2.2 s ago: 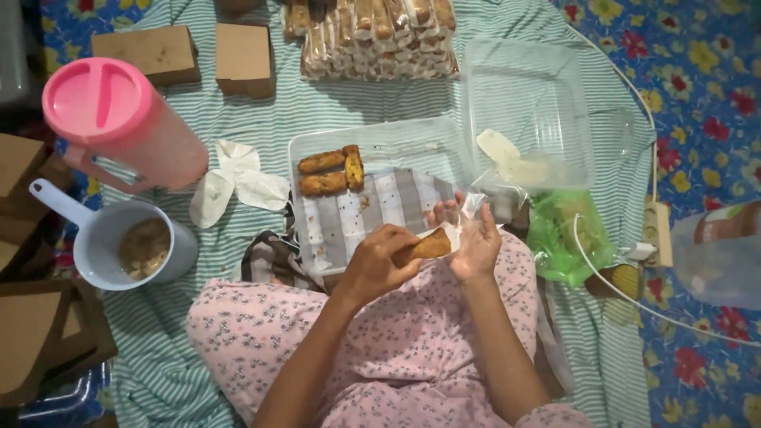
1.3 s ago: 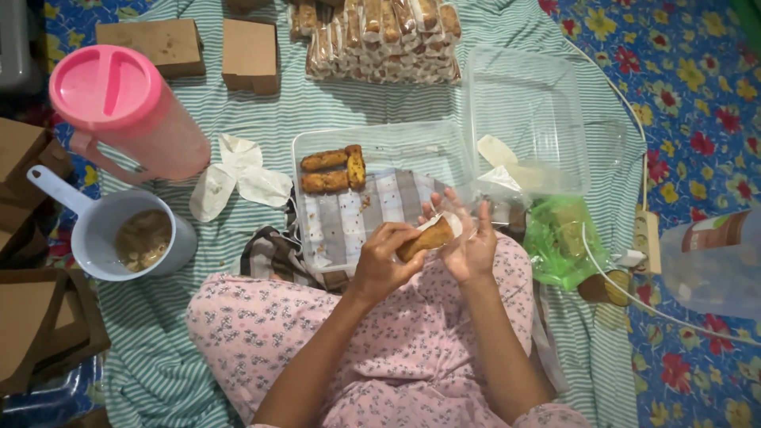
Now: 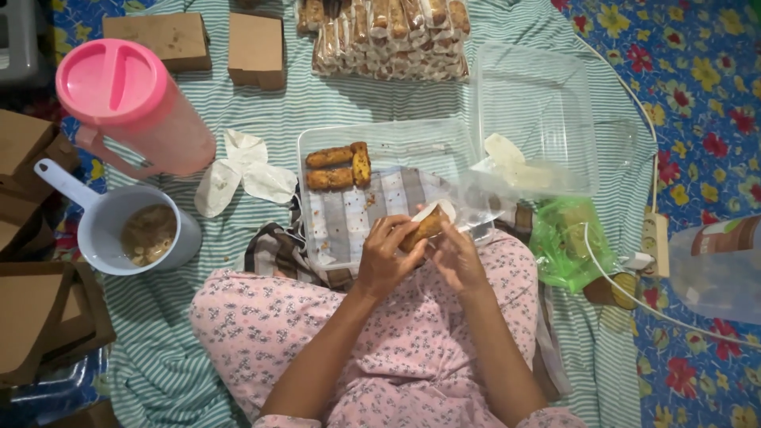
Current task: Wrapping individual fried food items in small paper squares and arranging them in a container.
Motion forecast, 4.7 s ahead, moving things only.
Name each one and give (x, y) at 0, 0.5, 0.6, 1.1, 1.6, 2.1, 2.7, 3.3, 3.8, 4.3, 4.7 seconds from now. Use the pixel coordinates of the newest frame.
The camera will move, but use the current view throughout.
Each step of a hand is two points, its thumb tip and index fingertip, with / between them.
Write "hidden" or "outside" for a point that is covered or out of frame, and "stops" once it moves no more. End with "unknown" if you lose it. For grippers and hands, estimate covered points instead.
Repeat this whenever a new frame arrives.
fried roll in white paper liner: (424, 227) (434, 233) (433, 232) (439, 226) (449, 216) (452, 213) (454, 218) (451, 220) (452, 211) (455, 215) (459, 215)
clear plastic sleeve: (461, 214) (468, 211) (465, 211) (458, 213) (460, 213) (454, 218) (455, 222) (450, 226) (448, 221) (451, 226) (453, 226)
left hand: (423, 239)/(418, 225) (433, 246)/(427, 232) (433, 245)/(428, 231) (437, 248)/(428, 221) (430, 241)/(429, 227) (430, 242)/(430, 230) (430, 246)/(432, 241) (426, 238)/(420, 228) (423, 230)/(416, 221) (410, 227)/(414, 225) (421, 241)/(418, 227)
right hand: (447, 223)/(435, 212) (464, 211)/(454, 193) (460, 213)/(451, 194) (459, 208)/(448, 198) (447, 214)/(438, 204) (483, 200)/(456, 186) (478, 200)/(464, 187) (448, 213)/(449, 197) (433, 220)/(434, 208) (457, 213)/(445, 204) (461, 215)/(447, 207)

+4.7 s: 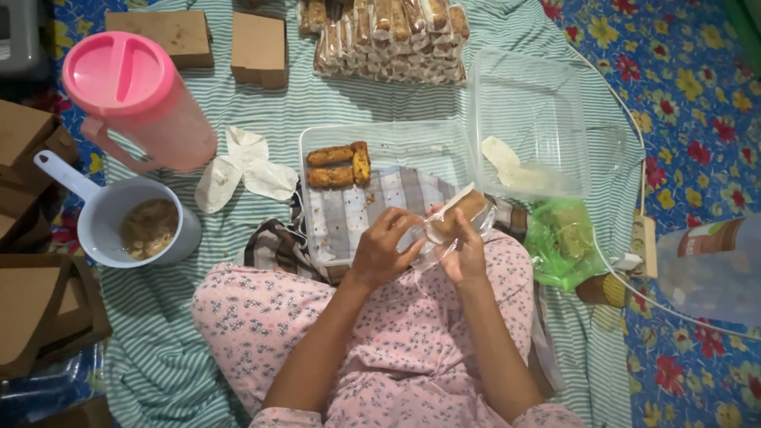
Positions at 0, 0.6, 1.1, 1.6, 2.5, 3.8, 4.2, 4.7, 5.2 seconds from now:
fried roll in white paper liner: (459, 212) (458, 217) (459, 217) (458, 226) (423, 260) (424, 252) (431, 253) (443, 265) (461, 272)
clear plastic sleeve: (453, 222) (453, 227) (453, 231) (451, 246) (438, 273) (429, 254) (433, 249) (445, 256) (463, 266)
left hand: (422, 236)/(420, 221) (428, 244)/(422, 248) (429, 254)/(423, 255) (427, 269)/(422, 268) (426, 242)/(421, 242) (413, 222)/(409, 229) (417, 233)/(412, 235) (428, 252)/(425, 246) (447, 269)/(446, 258)
right hand: (460, 212)/(446, 204) (466, 212)/(447, 204) (462, 214)/(445, 209) (449, 240)/(444, 237) (433, 277)/(417, 267) (443, 239)/(448, 240) (451, 237)/(457, 239) (462, 250)/(469, 249) (481, 260)/(487, 258)

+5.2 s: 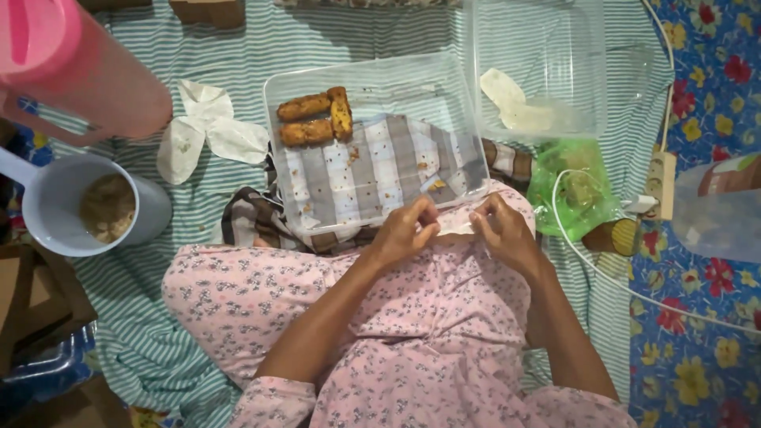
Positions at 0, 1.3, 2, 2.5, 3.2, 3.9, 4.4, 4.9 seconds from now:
fried roll in white paper liner: (453, 233) (456, 241) (461, 239) (454, 230) (426, 211) (404, 187) (398, 181) (404, 190)
clear plastic sleeve: (455, 227) (458, 236) (463, 235) (462, 232) (446, 218) (422, 191) (418, 185) (421, 193)
left hand: (439, 231)/(436, 219) (427, 240)/(432, 240) (439, 246)/(439, 237) (442, 242)/(443, 218) (417, 211)/(413, 197) (393, 189)/(388, 180) (385, 181)/(381, 174) (394, 191)/(388, 179)
right hand: (475, 219)/(482, 217) (473, 225)/(483, 216) (476, 228)/(484, 217) (475, 224)/(486, 209) (491, 232)/(483, 211) (462, 211)/(469, 201) (474, 208)/(480, 204) (459, 206)/(463, 201)

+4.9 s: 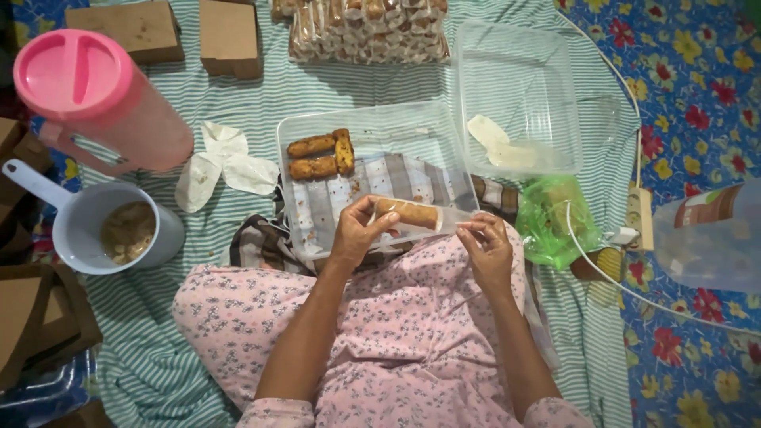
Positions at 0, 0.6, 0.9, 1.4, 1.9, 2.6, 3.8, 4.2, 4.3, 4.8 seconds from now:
fried roll in white paper liner: (407, 214) (408, 218) (410, 218) (414, 220) (417, 243) (444, 208) (475, 198) (470, 197) stops
clear plastic sleeve: (422, 218) (424, 221) (425, 221) (430, 224) (424, 258) (436, 225) (461, 208) (454, 206) stops
left hand: (398, 215)/(392, 205) (402, 224)/(397, 211) (403, 223)/(398, 208) (406, 226)/(402, 212) (407, 236)/(405, 221) (410, 223)/(409, 210) (412, 229)/(423, 217) (415, 239)/(420, 231) (412, 240)/(423, 223) (435, 252)/(441, 216)
right hand: (457, 230)/(460, 225) (473, 223)/(466, 219) (492, 223)/(479, 221) (485, 215)/(490, 204) (420, 235)/(408, 221) (460, 197)/(442, 198) (475, 191)/(475, 185) (470, 192)/(469, 187) (469, 193)/(468, 188) (462, 193)/(462, 185)

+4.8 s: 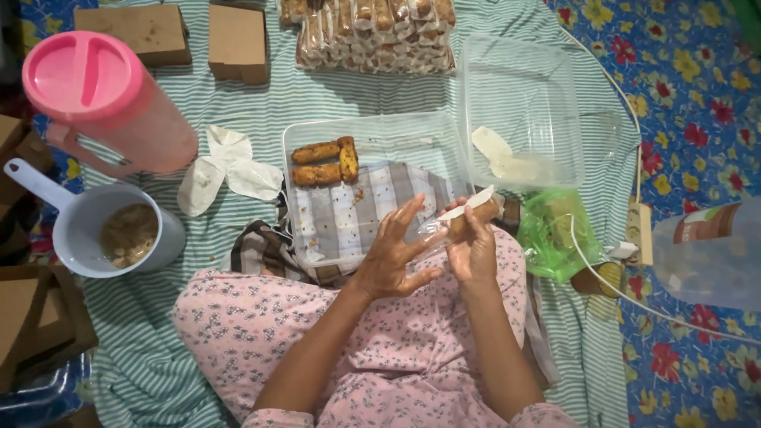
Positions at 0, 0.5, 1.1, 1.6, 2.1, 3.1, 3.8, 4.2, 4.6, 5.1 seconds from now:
fried roll in white paper liner: (471, 213) (471, 213) (475, 215) (476, 222) (463, 223) (489, 214) (487, 216) (473, 218) (480, 212) (482, 214)
left hand: (441, 271)/(448, 234) (441, 268)/(449, 232) (438, 274)/(444, 236) (411, 233)/(404, 208) (421, 246)/(420, 246) (404, 238)/(403, 239) (427, 251)/(428, 243) (424, 238)/(419, 226) (412, 235)/(412, 230) (418, 247)/(418, 240)
right hand: (469, 210)/(468, 201) (463, 210)/(465, 202) (468, 213)/(474, 205) (462, 221)/(474, 211) (450, 225)/(461, 213) (478, 213)/(488, 204) (478, 210)/(487, 203) (460, 223)/(474, 211) (469, 214)/(481, 202) (475, 212)/(489, 201)

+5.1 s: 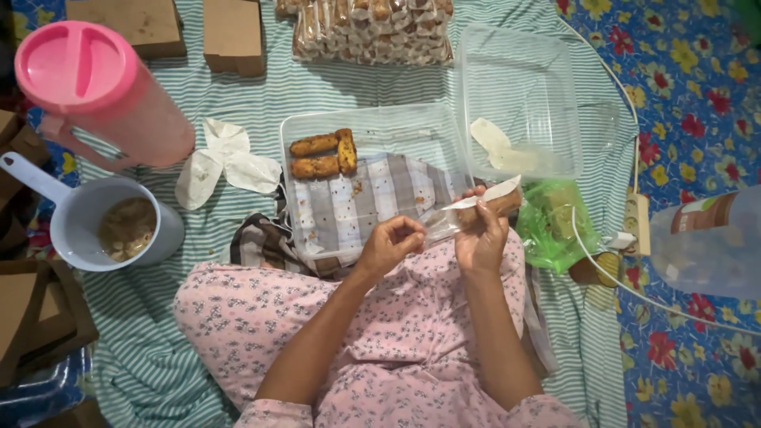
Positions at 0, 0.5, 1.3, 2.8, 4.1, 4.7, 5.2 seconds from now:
fried roll in white paper liner: (487, 204) (481, 212) (473, 217) (484, 227) (467, 223) stops
clear plastic sleeve: (468, 215) (464, 216) (460, 218) (471, 237) (458, 236) stops
left hand: (423, 237)/(423, 230) (434, 238)/(429, 226) (414, 223)/(416, 222) (374, 206)/(376, 202) (93, 245)/(100, 241) (98, 255)/(107, 222) (92, 242)/(93, 237)
right hand: (480, 202)/(494, 191) (478, 203)/(481, 195) (473, 205)/(473, 198) (481, 227)/(480, 216) (466, 226)/(466, 208) stops

